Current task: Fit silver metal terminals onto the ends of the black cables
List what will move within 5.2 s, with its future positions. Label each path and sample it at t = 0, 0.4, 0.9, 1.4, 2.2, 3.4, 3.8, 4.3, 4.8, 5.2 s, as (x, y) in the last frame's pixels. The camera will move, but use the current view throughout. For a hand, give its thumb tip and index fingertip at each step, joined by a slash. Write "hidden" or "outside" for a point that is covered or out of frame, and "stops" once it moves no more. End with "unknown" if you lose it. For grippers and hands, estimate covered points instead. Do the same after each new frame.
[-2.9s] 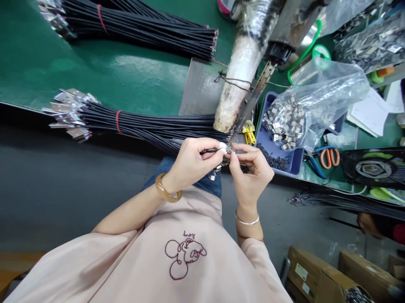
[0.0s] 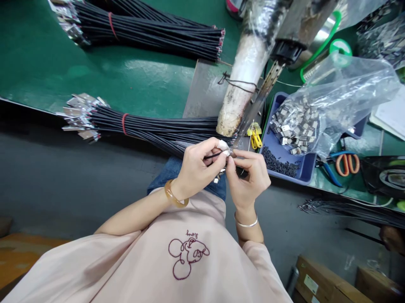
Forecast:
black cable: (212, 156) (209, 159) (209, 169) (204, 168) (211, 155) (211, 161) (211, 160) (210, 159) (211, 159) (210, 155)
silver metal terminal: (231, 153) (230, 156) (227, 171) (223, 183) (235, 158) (231, 163) (230, 163) (233, 162) stops
left hand: (226, 155)/(227, 156) (221, 161)/(223, 164) (213, 173)/(215, 178) (222, 184)/(215, 184) (230, 164)/(227, 163) (225, 165)/(218, 166) (224, 165)/(217, 167) (229, 165)/(224, 167) (228, 164)/(226, 163) (229, 159)/(226, 163)
right hand: (230, 158)/(231, 162) (238, 160)/(241, 162) (232, 173)/(231, 174) (288, 160)/(283, 165) (252, 170)/(253, 168) (238, 158)/(232, 163) (237, 158)/(231, 163) (255, 164)/(256, 165) (249, 164)/(249, 167) (249, 166)/(251, 165)

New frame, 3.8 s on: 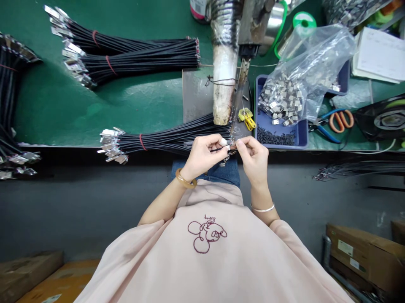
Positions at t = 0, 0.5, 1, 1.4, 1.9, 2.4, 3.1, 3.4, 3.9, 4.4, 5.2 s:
black cable: (216, 149) (215, 148) (216, 148) (215, 144) (215, 143) (215, 142) (215, 143) (214, 141) (217, 143) hidden hidden
silver metal terminal: (233, 146) (234, 145) (234, 143) (234, 142) (232, 139) (232, 139) (232, 139) (232, 138) (233, 140) hidden hidden
left hand: (228, 150)/(223, 153) (232, 148)/(229, 151) (231, 147)/(230, 148) (231, 143)/(229, 147) (229, 140)/(228, 145) (230, 140)/(228, 145) (229, 141)/(228, 146) (229, 138)/(227, 144) (232, 142)/(229, 147) (207, 142)/(209, 142) (217, 139)/(215, 143)
right hand: (237, 141)/(234, 147) (252, 140)/(253, 141) (248, 142)/(249, 145) (248, 143)/(250, 143) (239, 143)/(243, 147) (238, 142)/(242, 146) (238, 145)/(240, 149) (238, 145)/(240, 148) (238, 146)/(241, 150) (285, 123)/(287, 129) (274, 127)/(278, 130)

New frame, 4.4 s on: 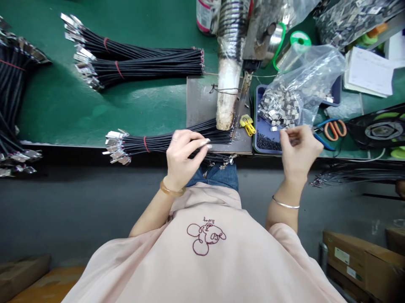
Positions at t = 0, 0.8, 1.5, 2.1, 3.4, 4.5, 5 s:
black cable: hidden (220, 145) (214, 151) (215, 150) (217, 148) (217, 145) (217, 144)
left hand: (210, 146)/(212, 145) (219, 144)/(216, 147) (223, 150)/(225, 151) (228, 151)/(227, 152) (230, 148)/(230, 152) (230, 148)/(229, 151) (230, 143)/(230, 146)
right hand: (283, 131)/(285, 136) (273, 134)/(277, 137) (271, 139)/(273, 145) (232, 151)/(231, 151) (240, 153)/(240, 153) (241, 156)/(241, 155) (236, 153)/(235, 156)

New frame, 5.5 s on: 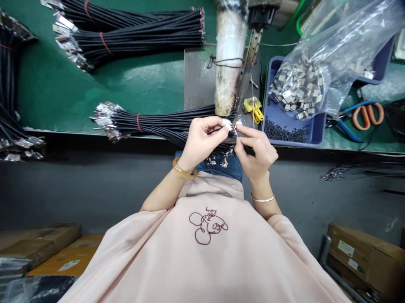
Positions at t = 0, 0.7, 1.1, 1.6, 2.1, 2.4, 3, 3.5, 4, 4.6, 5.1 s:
black cable: (215, 130) (215, 134) (216, 133) (217, 132) (216, 132) (216, 133) (215, 134) (212, 143) (213, 141) (216, 140) (213, 137)
silver metal terminal: (235, 127) (236, 132) (236, 130) (237, 130) (236, 129) (235, 130) (236, 134) (230, 142) (231, 140) (236, 143) (232, 136)
left hand: (232, 129)/(232, 132) (232, 137)/(232, 139) (231, 132)/(233, 134) (232, 133)/(233, 135) (231, 133)/(232, 134) (231, 134)/(231, 137) (229, 138)/(231, 138) (222, 147)/(226, 138) (224, 141)/(224, 142) (233, 143)/(231, 145) (228, 140)/(227, 139)
right hand: (238, 140)/(235, 143) (240, 138)/(239, 139) (238, 138)/(238, 143) (238, 139)/(239, 146) (237, 134)/(236, 139) (237, 136)/(238, 142) (236, 142)/(235, 145) (239, 142)/(240, 139) (233, 139)/(236, 144) (291, 123)/(289, 128) (267, 128)/(270, 131)

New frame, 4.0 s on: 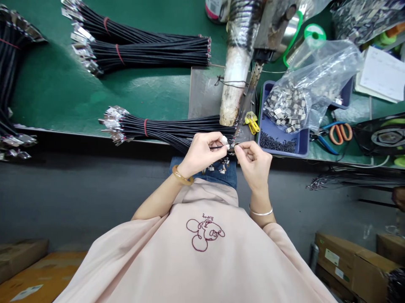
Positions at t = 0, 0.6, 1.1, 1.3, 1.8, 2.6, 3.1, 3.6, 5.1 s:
left hand: (227, 148)/(226, 149) (235, 151)/(233, 152) (230, 147)/(228, 146) (230, 148)/(227, 148) (227, 150)/(225, 151) (229, 150)/(226, 152) (232, 146)/(231, 149) (232, 141)/(232, 145) (220, 140)/(221, 143)
right hand: (235, 147)/(236, 151) (283, 136)/(282, 139) (264, 139)/(267, 141) (240, 145)/(240, 144) (238, 146)/(237, 145) (235, 147)/(234, 147) (241, 151)/(241, 152) (239, 144)/(240, 147) (294, 133)/(296, 135)

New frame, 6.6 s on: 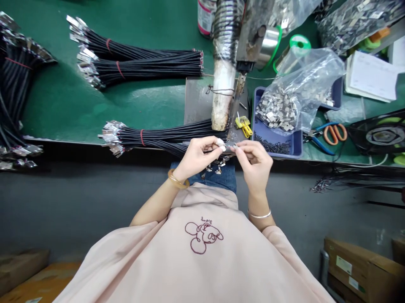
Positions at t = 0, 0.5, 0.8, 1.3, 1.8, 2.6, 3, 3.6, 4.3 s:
right hand: (237, 150)/(236, 152) (230, 152)/(227, 152) (234, 154)/(231, 154) (239, 148)/(240, 150) (232, 152)/(231, 154) (230, 152)/(229, 156) (232, 148)/(232, 151) stops

